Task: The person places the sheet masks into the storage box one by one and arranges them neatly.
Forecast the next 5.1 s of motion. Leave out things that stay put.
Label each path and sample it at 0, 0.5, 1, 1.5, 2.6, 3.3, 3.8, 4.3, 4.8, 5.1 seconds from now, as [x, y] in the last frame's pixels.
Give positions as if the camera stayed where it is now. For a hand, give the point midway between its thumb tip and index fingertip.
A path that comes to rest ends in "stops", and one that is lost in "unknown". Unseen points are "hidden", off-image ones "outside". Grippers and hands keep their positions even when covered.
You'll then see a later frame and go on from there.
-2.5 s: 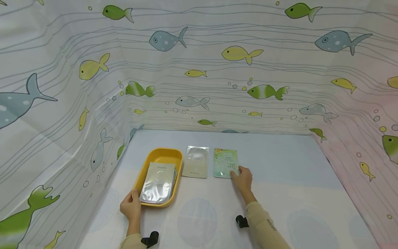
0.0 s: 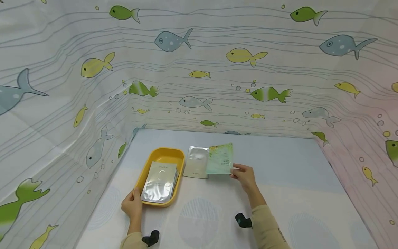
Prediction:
green floral sheet mask packet: [220, 160] [207, 159] [194, 162] [180, 168] [164, 181] [160, 182] stops
right hand: [228, 169] [216, 168] [203, 170] [189, 175] [171, 185] [167, 188] [175, 181] [192, 172] [199, 173] [202, 174]

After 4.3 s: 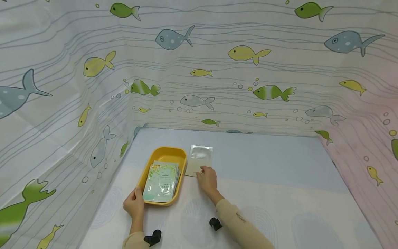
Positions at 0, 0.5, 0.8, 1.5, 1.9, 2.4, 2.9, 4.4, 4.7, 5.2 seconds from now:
beige and silver sheet mask packet: [199, 160] [199, 160] [199, 161] [199, 164] [200, 167] [200, 164] [196, 158] [174, 165] [169, 170] [165, 173]
right hand: [194, 171] [201, 172] [204, 173] [206, 177] [208, 179] [207, 176] [204, 170] [182, 177] [177, 181] [172, 183]

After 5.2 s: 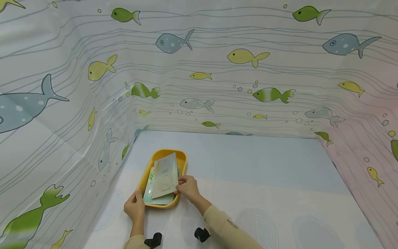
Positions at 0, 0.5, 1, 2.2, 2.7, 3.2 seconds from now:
beige and silver sheet mask packet: [165, 176] [163, 177] [162, 178] [160, 182] stops

